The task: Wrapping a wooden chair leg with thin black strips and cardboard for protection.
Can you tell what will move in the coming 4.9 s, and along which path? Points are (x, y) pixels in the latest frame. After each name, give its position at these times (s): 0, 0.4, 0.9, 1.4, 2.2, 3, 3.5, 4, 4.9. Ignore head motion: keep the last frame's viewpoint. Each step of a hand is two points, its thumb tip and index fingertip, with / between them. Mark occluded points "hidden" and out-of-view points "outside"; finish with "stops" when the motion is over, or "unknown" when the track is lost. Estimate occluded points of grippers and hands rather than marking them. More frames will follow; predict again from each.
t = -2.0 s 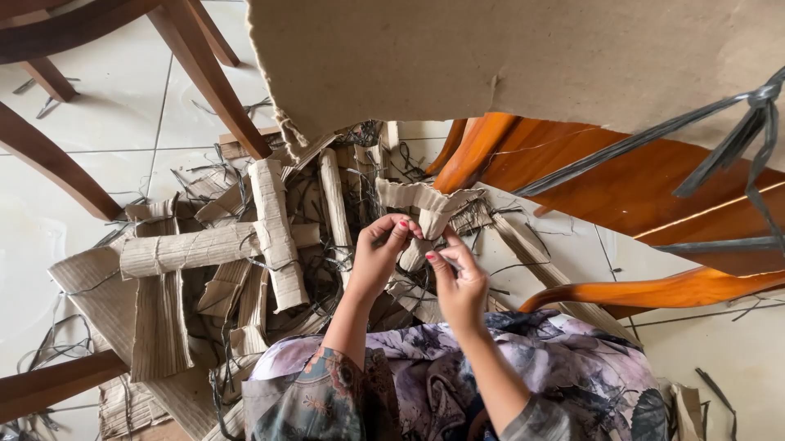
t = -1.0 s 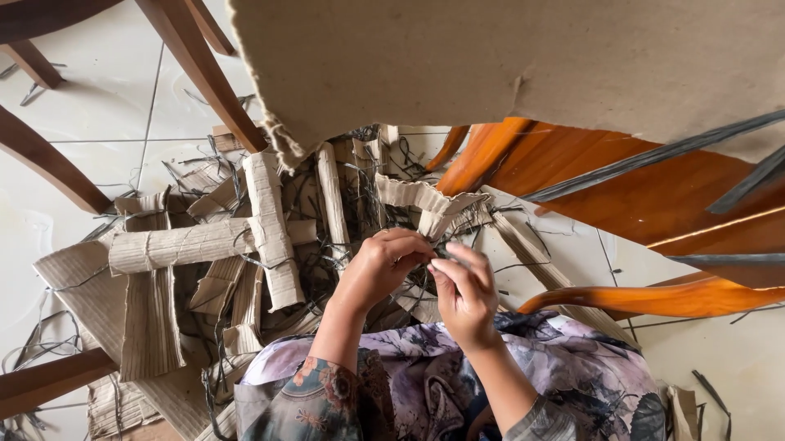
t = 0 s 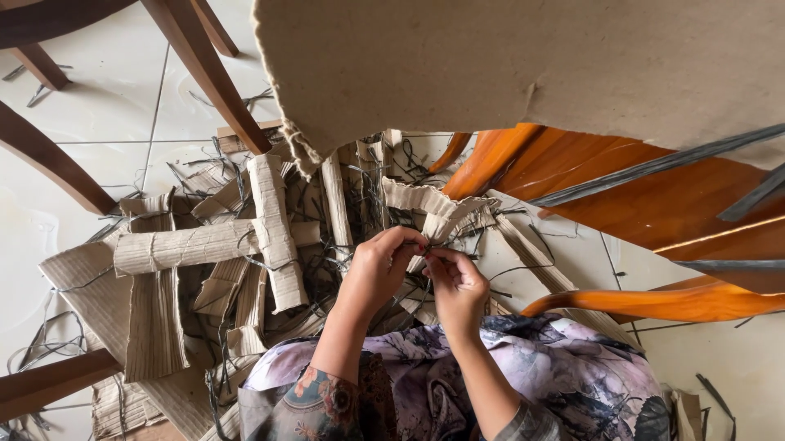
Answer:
thin black strip: hidden hidden hidden hidden (428, 277) (451, 310) (479, 288) (509, 214) (474, 145)
left hand: (421, 245)/(424, 244) (406, 266)/(418, 235) (424, 257)/(428, 249) (411, 241)/(413, 238) (399, 275)/(404, 268) (443, 302)/(439, 311) (432, 268)/(420, 272) (463, 214)/(437, 191) (452, 163)/(467, 139)
right hand: (430, 260)/(429, 252) (426, 250)/(425, 254) (424, 248)/(420, 259) (447, 249)/(451, 249) (422, 288)/(425, 287) (457, 310)/(472, 333) (528, 322)/(555, 347) (518, 243)/(520, 236) (488, 198)/(473, 212)

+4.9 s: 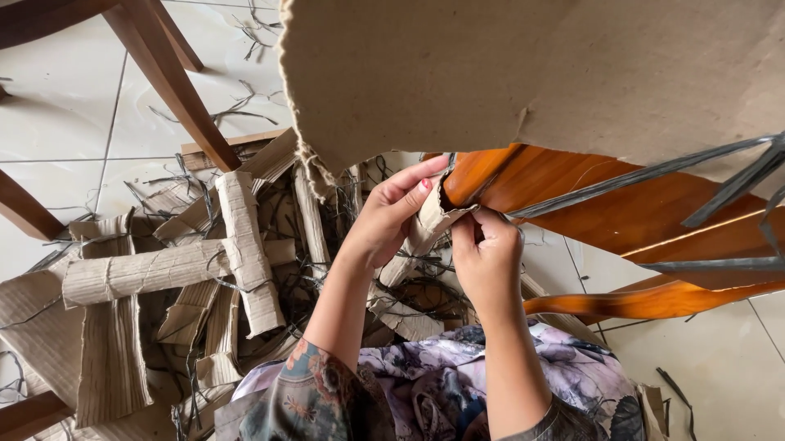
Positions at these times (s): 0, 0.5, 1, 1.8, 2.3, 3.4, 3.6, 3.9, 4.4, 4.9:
corrugated cardboard sleeve with flared edge: (429, 222) (430, 223) (429, 223) (435, 209) (443, 211) (428, 218) stops
thin black strip: (451, 163) (387, 208) (380, 200) (457, 245) (459, 250) (439, 234) (442, 229) (444, 235) (423, 235) (369, 220)
left hand: (432, 181)/(444, 157) (440, 185)/(429, 173) (420, 184)/(420, 175) (443, 236)/(452, 233) (451, 241)/(460, 231) (430, 240)/(422, 211) (438, 241)/(415, 222) (454, 239)/(453, 239) (377, 209)/(388, 209) (355, 168)/(339, 169)
right hand: (466, 213)/(453, 227) (474, 223)/(465, 227) (460, 244)/(465, 217) (459, 225)/(451, 209) (454, 279)/(465, 262) (457, 232)/(447, 235) (459, 242)/(451, 242) (457, 243)/(446, 244) (456, 247)/(452, 259) (515, 256)/(513, 262)

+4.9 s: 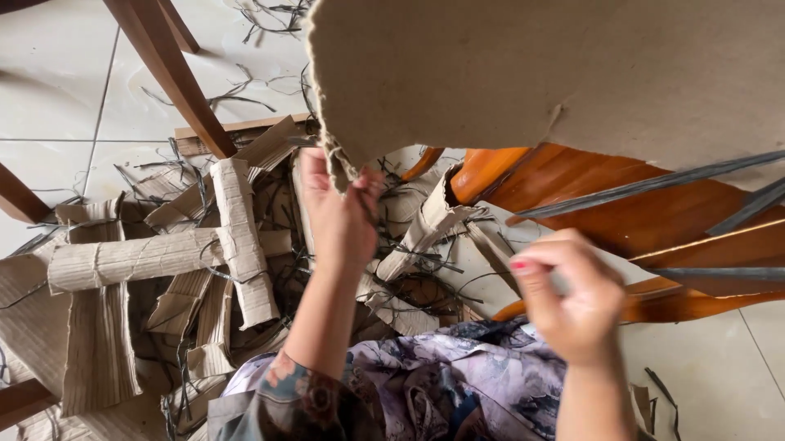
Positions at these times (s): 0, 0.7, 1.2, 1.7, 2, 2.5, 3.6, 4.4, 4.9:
corrugated cardboard sleeve with flared edge: (432, 218) (432, 218) (432, 218) (432, 218) (442, 211) (441, 205) (444, 210) (449, 209) (443, 214)
thin black strip: (372, 214) (422, 238) (431, 219) (445, 220) (441, 225) (406, 201) (425, 212) (435, 220) (468, 252)
left hand: (359, 161)/(343, 161) (401, 214)/(402, 213) (390, 191)/(395, 188) (429, 209)/(427, 204) (430, 218)/(422, 212) (428, 203)/(433, 200) (431, 200)/(427, 195) (434, 223)/(441, 220) (452, 232)/(454, 236)
right hand: (521, 258)/(518, 264) (458, 291)/(451, 277) (468, 210)/(471, 227) (469, 260)/(466, 256) (468, 229)/(471, 215) (433, 215)/(443, 200) (432, 212)/(457, 190) (454, 239)/(449, 241) (468, 257)/(463, 268)

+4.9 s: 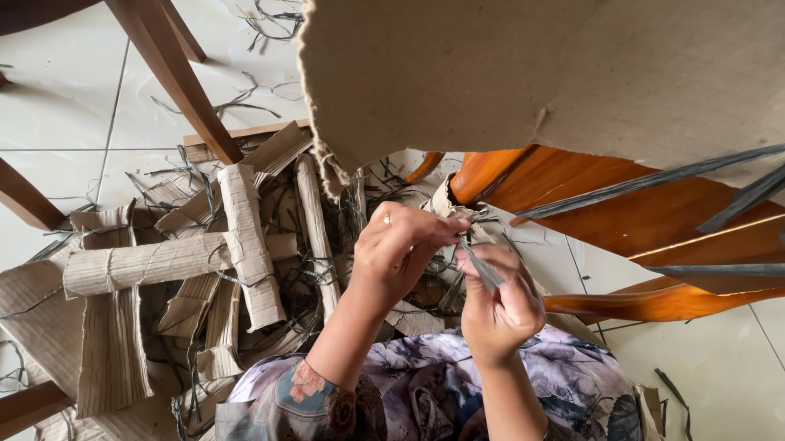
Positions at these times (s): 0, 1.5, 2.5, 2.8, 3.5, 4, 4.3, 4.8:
thin black strip: (467, 249) (445, 229) (441, 220) (439, 219) (428, 238) (460, 225) (468, 239) (440, 238)
left hand: (450, 229)/(453, 233) (433, 229)/(430, 229) (387, 200)/(399, 209) (385, 197)/(400, 203) (449, 230)/(444, 235) (446, 225)/(446, 228) (445, 233)/(446, 234) (436, 226)/(445, 233)
right hand: (467, 254)/(463, 264) (467, 241)/(459, 248) (479, 219)/(482, 226) (471, 213)/(476, 216) (465, 211)/(458, 222) (475, 227)/(467, 230) (456, 262)/(457, 257) (434, 242)/(449, 230)

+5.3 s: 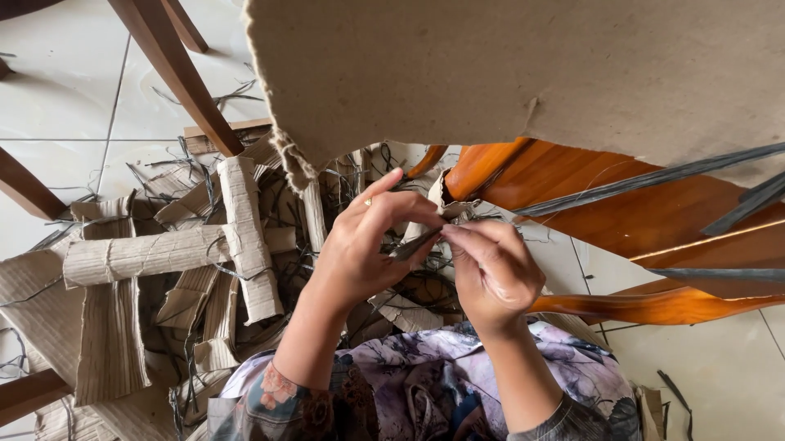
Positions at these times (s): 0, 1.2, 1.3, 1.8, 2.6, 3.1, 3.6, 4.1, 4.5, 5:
thin black strip: (432, 235) (454, 228) (457, 229) (456, 242) (468, 236) (453, 225) (453, 209) stops
left hand: (436, 236)/(435, 212) (434, 230)/(421, 239) (436, 227)/(419, 236) (443, 226)/(426, 197) (449, 238)/(456, 166) (437, 223)/(434, 167) (429, 224)/(432, 175) (427, 221)/(416, 176) (438, 228)/(449, 214) (434, 225)/(440, 218)
right hand: (451, 227)/(445, 230) (456, 222)/(462, 223) (455, 226)/(461, 229) (447, 243)/(453, 250) (460, 230)/(470, 229) (460, 232)/(457, 233) (457, 231)/(448, 222) (448, 242)/(452, 230) (455, 232)/(451, 228) (459, 230)/(451, 223)

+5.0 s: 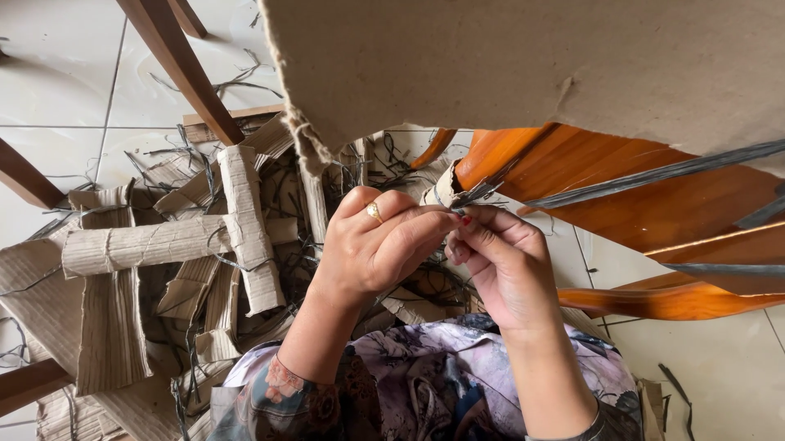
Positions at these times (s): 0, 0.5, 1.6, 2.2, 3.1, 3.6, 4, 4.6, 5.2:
thin black strip: hidden hidden hidden (383, 288) (424, 288) (424, 289) (415, 278) (495, 243) (360, 213)
left hand: (444, 219)/(450, 212) (418, 211)/(427, 221) (387, 326)/(391, 311) (360, 292)/(368, 283) (435, 267)/(434, 280) (382, 238)/(388, 240) (423, 267)/(422, 280) (437, 251)/(420, 214) (394, 207)/(404, 199)
right hand: (467, 223)/(459, 216) (460, 222)/(467, 221) (439, 344)/(436, 342) (395, 287)/(393, 287) (430, 307)/(422, 295) (468, 321)/(465, 324) (415, 306)/(410, 287) (503, 265)/(500, 263) (452, 227)/(446, 230)

